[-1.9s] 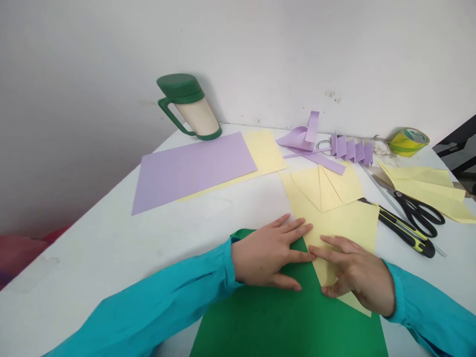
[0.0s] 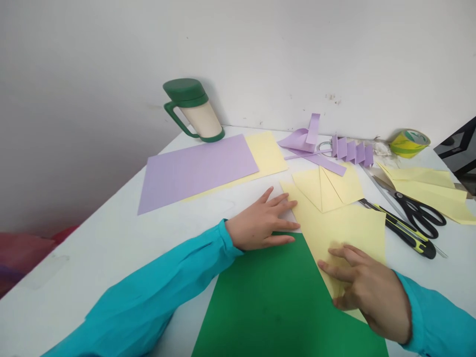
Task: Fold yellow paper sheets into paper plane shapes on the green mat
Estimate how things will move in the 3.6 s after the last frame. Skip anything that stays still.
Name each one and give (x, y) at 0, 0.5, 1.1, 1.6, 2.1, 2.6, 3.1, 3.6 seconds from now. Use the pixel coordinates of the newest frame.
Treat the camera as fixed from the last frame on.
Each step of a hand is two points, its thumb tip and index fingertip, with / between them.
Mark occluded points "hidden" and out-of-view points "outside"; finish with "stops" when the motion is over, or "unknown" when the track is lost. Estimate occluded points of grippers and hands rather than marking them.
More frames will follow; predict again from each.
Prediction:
yellow paper sheet: (344, 238) (346, 237) (347, 237) (344, 239) (345, 238) (343, 239) (327, 236) (326, 253)
left hand: (291, 242)/(299, 228) (288, 226)/(292, 212) (284, 215)/(284, 195) (285, 215)/(285, 195) (282, 206)/(280, 194) (280, 200)/(281, 190) (283, 220)/(285, 208) (283, 304)/(296, 262)
right hand: (343, 306)/(329, 312) (315, 275)/(305, 254) (325, 279)/(309, 260) (324, 282)/(308, 260) (325, 282)/(308, 260) (324, 285)/(308, 260) (329, 291)/(312, 280) (349, 303)/(329, 313)

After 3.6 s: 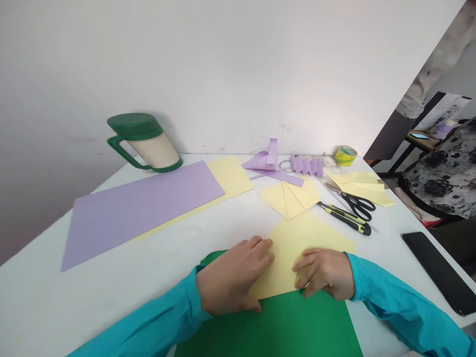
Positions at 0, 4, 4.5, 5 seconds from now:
yellow paper sheet: (294, 253) (297, 287) (300, 284) (304, 293)
right hand: (317, 289)/(302, 305) (304, 215)/(302, 206) (303, 246)/(297, 227) (305, 216)/(294, 206)

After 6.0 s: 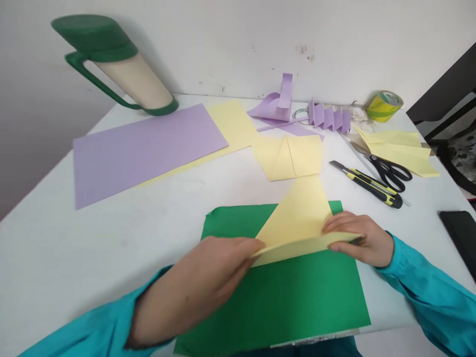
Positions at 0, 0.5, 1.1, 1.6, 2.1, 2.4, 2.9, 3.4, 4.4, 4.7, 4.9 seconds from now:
yellow paper sheet: (299, 228) (305, 215) (307, 219) (300, 220) (298, 216) (300, 214) (300, 213) (299, 212) (306, 204) stops
left hand: (255, 252)/(259, 265) (269, 242)/(281, 228) (305, 306)/(304, 250) (301, 307)/(303, 250) (298, 298)/(306, 248) (298, 300)/(306, 244) (297, 301)/(304, 244) (295, 297)/(305, 243) (279, 230)/(299, 217) (291, 229)/(302, 223) (285, 224)/(299, 219)
right hand: (332, 250)/(324, 246) (330, 225)/(331, 224) (332, 229)/(336, 225) (329, 221)/(338, 197) (330, 222)/(331, 200) (331, 220)/(330, 198) (329, 215)/(330, 194) (331, 224)/(328, 221) (318, 234)/(313, 224) (318, 237)/(312, 226) (314, 241)/(311, 224)

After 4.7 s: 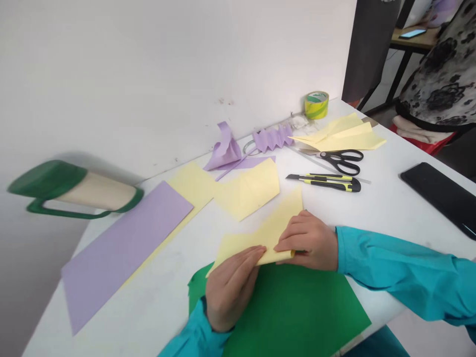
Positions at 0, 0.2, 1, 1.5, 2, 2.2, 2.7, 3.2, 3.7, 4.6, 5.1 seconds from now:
yellow paper sheet: (264, 236) (261, 236) (266, 239) (269, 238) (263, 236) (263, 240) (261, 236) (267, 232) (267, 232) (255, 232) (254, 234)
left hand: (257, 264)/(265, 253) (248, 262)/(260, 252) (264, 271)/(273, 255) (264, 272)/(274, 254) (264, 276)/(275, 258) (270, 281)/(278, 264) (257, 280)/(266, 262) (260, 279)/(268, 260) (254, 282)/(262, 260) (217, 270)/(226, 260) (213, 261)/(229, 261)
right hand: (274, 264)/(274, 252) (264, 273)/(265, 254) (280, 277)/(283, 266) (282, 278)/(284, 266) (281, 269)/(279, 268) (283, 270)/(280, 270) (283, 263)/(279, 264) (290, 263)/(280, 260) (288, 263)/(280, 258) (290, 248)/(279, 250) (285, 245)/(278, 248)

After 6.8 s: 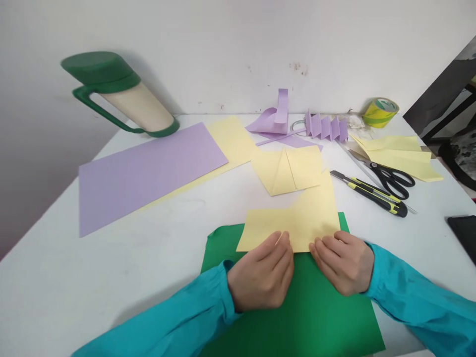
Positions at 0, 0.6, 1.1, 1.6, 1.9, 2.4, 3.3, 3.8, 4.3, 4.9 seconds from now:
yellow paper sheet: (301, 222) (312, 216) (303, 208) (302, 198) (296, 203) (294, 196) (301, 206) (304, 202) (300, 219) (281, 210)
left hand: (294, 269)/(295, 255) (266, 230)/(271, 237) (286, 192)/(292, 202) (297, 191)/(301, 202) (279, 188)/(284, 199) (252, 169)/(243, 183) (293, 190)/(288, 189) (297, 198)/(301, 210) (282, 201)/(286, 220) (254, 187)/(256, 209)
right hand: (315, 258)/(312, 254) (333, 230)/(328, 235) (309, 192)/(308, 198) (307, 192)/(302, 203) (310, 190)/(305, 202) (323, 176)/(320, 182) (313, 188)/(310, 195) (306, 203)/(306, 209) (305, 209)/(319, 207) (337, 165)/(353, 193)

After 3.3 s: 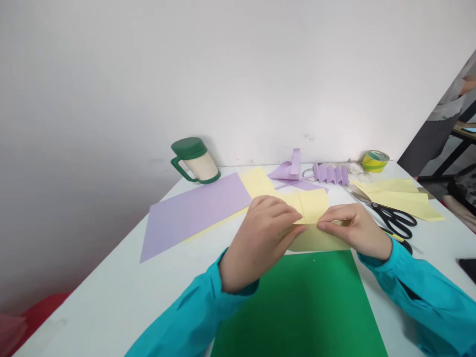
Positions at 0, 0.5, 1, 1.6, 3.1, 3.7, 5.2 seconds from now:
yellow paper sheet: (309, 237) (312, 234) (309, 246) (296, 239) (291, 250) (309, 244) (298, 218)
left hand: (304, 225)/(301, 225) (307, 231)/(310, 241) (297, 232)/(300, 247) (281, 223)/(280, 238) (285, 230)/(281, 249) (303, 235)/(312, 252) (257, 196)/(247, 204)
right hand: (318, 224)/(316, 230) (313, 235)/(313, 240) (311, 238)/(322, 238) (330, 209)/(346, 228) (330, 216)/(343, 221) (313, 239)/(315, 246) (343, 190)/(349, 201)

